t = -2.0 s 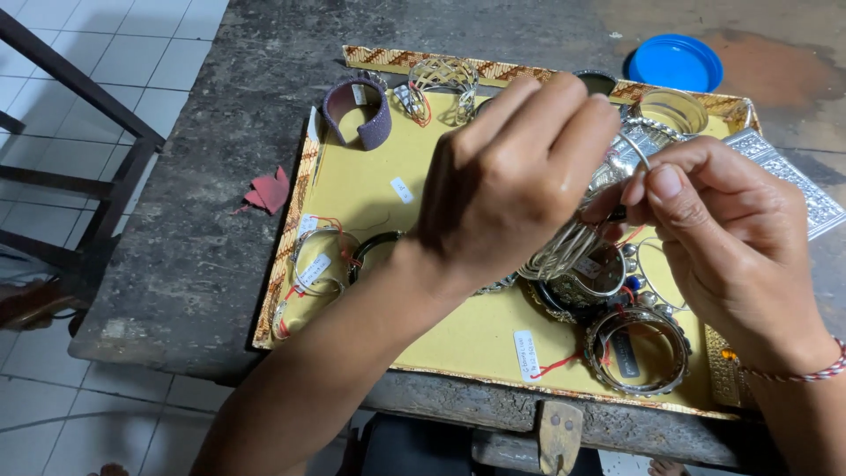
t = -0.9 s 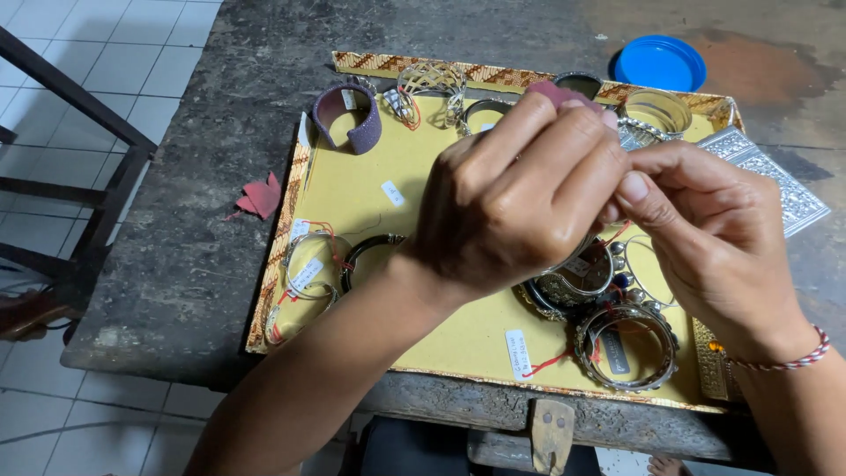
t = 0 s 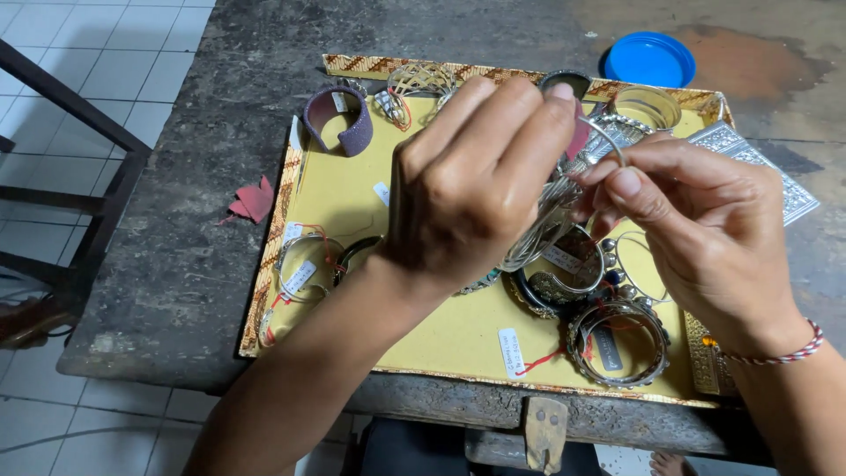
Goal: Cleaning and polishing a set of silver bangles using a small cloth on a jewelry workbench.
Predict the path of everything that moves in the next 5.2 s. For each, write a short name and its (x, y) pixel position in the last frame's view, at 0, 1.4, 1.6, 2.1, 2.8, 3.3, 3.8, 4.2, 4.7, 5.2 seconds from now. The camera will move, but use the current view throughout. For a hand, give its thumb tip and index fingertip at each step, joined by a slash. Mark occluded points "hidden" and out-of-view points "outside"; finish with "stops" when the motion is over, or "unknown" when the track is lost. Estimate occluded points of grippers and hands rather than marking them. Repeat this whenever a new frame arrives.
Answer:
set of thin silver bangles: (562, 209) (589, 229) (558, 203) (554, 191) (575, 223) (554, 221) (527, 194) (545, 213) (533, 197) (552, 208)
maroon polishing cloth: (576, 135) (563, 93) (574, 110) (541, 130) hidden hidden (534, 112) (561, 142) (537, 122) (562, 142)
left hand: (562, 90)/(557, 109) (607, 119)/(579, 168) (559, 81)/(562, 109) (486, 91)/(516, 119) (606, 147)/(566, 150) (551, 99)/(542, 156) (522, 59)/(515, 73) (554, 88)/(555, 110) (534, 72)/(528, 76) (569, 92)/(562, 107)
right hand: (615, 185)/(592, 176) (610, 190)/(591, 174) (620, 185)/(587, 161) (636, 168)/(616, 153) (633, 166)/(601, 160) (608, 180)/(578, 168) (612, 177)/(587, 155) (601, 187)/(579, 175) (605, 177)/(572, 164) (604, 171)/(578, 167)

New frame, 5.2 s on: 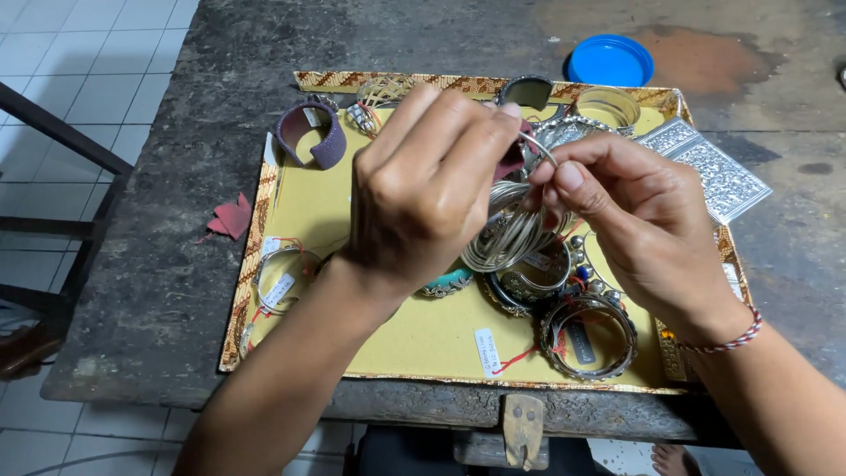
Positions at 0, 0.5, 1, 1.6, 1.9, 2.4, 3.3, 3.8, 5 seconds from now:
set of thin silver bangles: (513, 216) (485, 201) (502, 221) (509, 227) (494, 198) (500, 200) (502, 206) (507, 215) (534, 254)
maroon polishing cloth: (513, 153) (481, 126) (503, 148) (509, 158) (493, 134) (494, 136) (498, 136) (506, 155) (499, 122)
left hand: (513, 106)/(510, 120) (464, 76)/(459, 89) (491, 92)/(490, 124) (503, 109)/(507, 129) (473, 89)/(461, 105) (473, 85)/(468, 101) (481, 87)/(469, 104) (487, 97)/(485, 116) (550, 149)/(544, 153)
right hand: (563, 176)/(540, 174) (553, 183)/(524, 165) (559, 179)/(539, 177) (573, 170)/(531, 175) (562, 177)/(541, 177) (569, 176)/(555, 171) (577, 186)/(547, 166) (574, 178)/(539, 185) (566, 187)/(547, 188)

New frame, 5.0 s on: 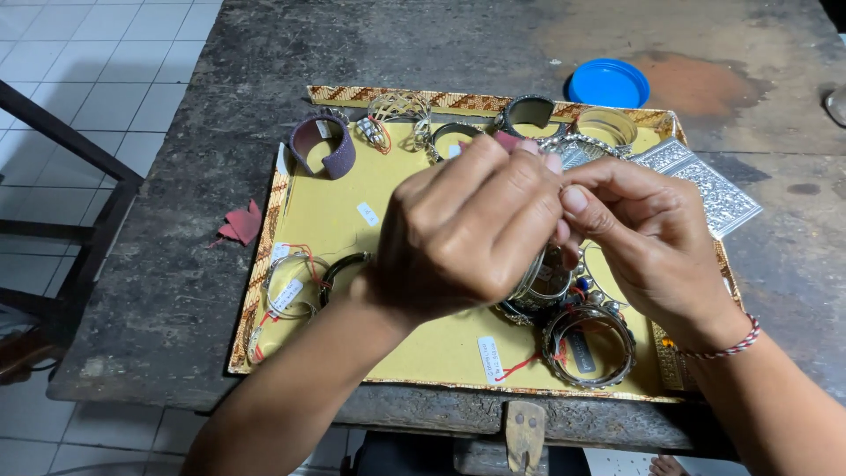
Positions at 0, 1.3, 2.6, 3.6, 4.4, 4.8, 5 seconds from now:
set of thin silver bangles: (539, 264) (546, 211) (503, 231) (496, 230) (491, 222) (500, 232) (512, 261)
maroon polishing cloth: (509, 140) (527, 181) (504, 165) (503, 155) (492, 144) (504, 157) (531, 131)
left hand: (557, 166)/(551, 170) (525, 154)/(509, 157) (489, 113)/(492, 137) (478, 114)/(479, 133) (476, 103)/(466, 121) (475, 116)/(486, 131) (537, 140)/(533, 151)
right hand: (569, 202)/(551, 202) (643, 153)/(624, 165) (558, 196)/(536, 187) (552, 200)/(527, 203) (551, 193)/(530, 190) (555, 200)/(540, 192) (533, 225)/(517, 218)

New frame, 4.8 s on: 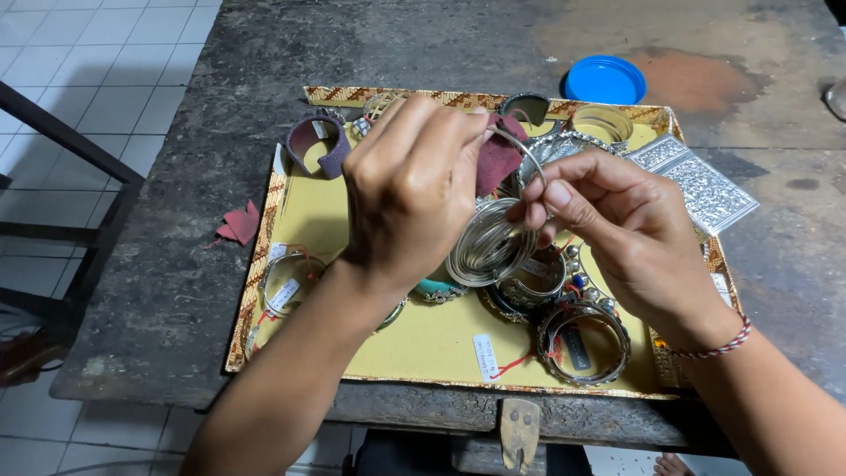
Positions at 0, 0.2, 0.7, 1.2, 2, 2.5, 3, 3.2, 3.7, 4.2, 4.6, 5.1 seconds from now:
set of thin silver bangles: (494, 229) (507, 257) (537, 257) (491, 223) (493, 223) (504, 255) (493, 234) (501, 254) (491, 229) (518, 261) (489, 224) (497, 251)
maroon polishing cloth: (497, 153) (523, 127) (499, 127) (486, 150) (483, 153) (500, 135) (494, 165) (522, 150) (490, 154) (498, 139) (490, 143) (523, 154)
left hand: (467, 113)/(478, 128) (528, 136)/(525, 147) (531, 177)/(518, 203) (464, 112)/(469, 123) (463, 117)/(455, 133) (523, 154)/(497, 190) (476, 114)/(479, 137) (528, 140)/(509, 169) (471, 122)/(464, 131) (532, 164)/(510, 213) (461, 112)/(462, 124) (498, 131)/(490, 187)
right hand: (550, 196)/(534, 188) (527, 222)/(512, 215) (551, 207)/(530, 199) (547, 198)/(524, 196) (557, 183)/(530, 181) (551, 191)/(525, 195) (554, 186)/(526, 197) (543, 195)/(520, 202) (548, 184)/(519, 190) (546, 195)/(529, 204) (552, 187)/(526, 190) (545, 195)/(521, 208)

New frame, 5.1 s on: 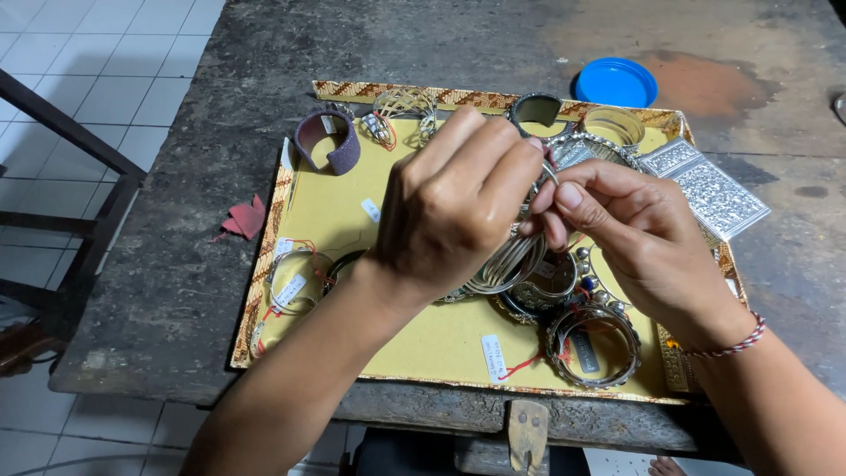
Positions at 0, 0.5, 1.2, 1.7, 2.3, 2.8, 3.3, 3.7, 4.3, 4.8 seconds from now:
set of thin silver bangles: (513, 251) (505, 220) (514, 239) (506, 239) (504, 222) (517, 252) (496, 211) (507, 218) (512, 237) (516, 217)
maroon polishing cloth: (545, 153) (512, 141) (531, 157) (519, 162) (507, 145) (518, 128) (505, 130) (508, 141) (527, 135) (523, 149)
left hand: (521, 129)/(510, 185) (497, 105)/(485, 118) (526, 121)/(513, 154) (497, 120)/(508, 143) (496, 108)/(485, 113) (545, 141)/(535, 163) (484, 95)/(472, 110) (481, 101)/(477, 127) (507, 115)/(504, 140) (513, 134)/(515, 117)
right hand: (562, 195)/(535, 208) (571, 186)/(549, 185) (577, 178)/(536, 203) (558, 194)/(535, 201) (559, 188)/(531, 192) (558, 198)/(537, 204) (560, 196)/(533, 183) (562, 188)/(540, 188) (551, 206)/(519, 215) (591, 183)/(563, 188)

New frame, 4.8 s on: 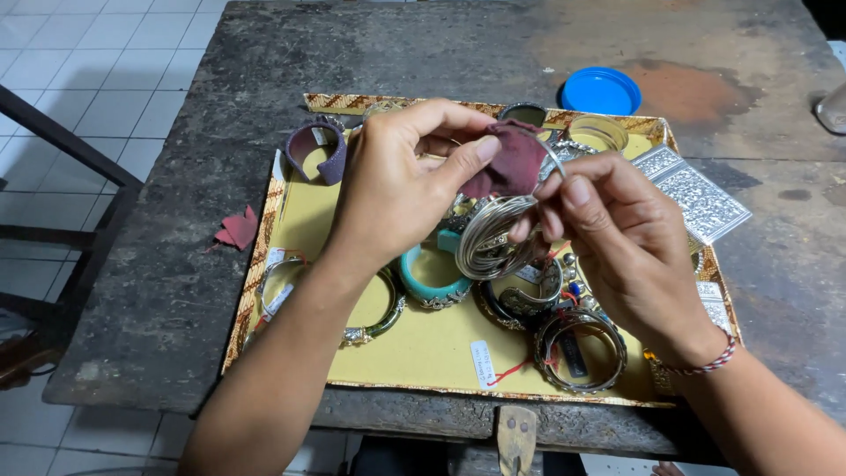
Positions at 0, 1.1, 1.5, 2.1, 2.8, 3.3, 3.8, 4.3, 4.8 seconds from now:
set of thin silver bangles: (502, 225) (511, 232) (505, 219) (496, 236) (497, 239) (496, 222) (511, 263) (493, 225) (496, 243)
maroon polishing cloth: (508, 159) (534, 134) (506, 127) (518, 131) (505, 124) (495, 115) (510, 144) (475, 151) (483, 124)
left hand: (498, 145)/(500, 128) (511, 135)/(515, 142) (484, 127)/(491, 130) (486, 129)/(502, 139) (499, 123)/(503, 139) (484, 119)/(472, 126) (520, 168)/(498, 214) (470, 120)/(460, 137) (483, 120)/(481, 162)
right hand: (572, 191)/(547, 196) (590, 163)/(545, 197) (578, 174)/(548, 186) (566, 175)/(522, 188) (552, 189)/(523, 197) (547, 188)/(515, 190) (534, 200)/(515, 224) (551, 178)/(526, 177) (544, 185)/(517, 184)

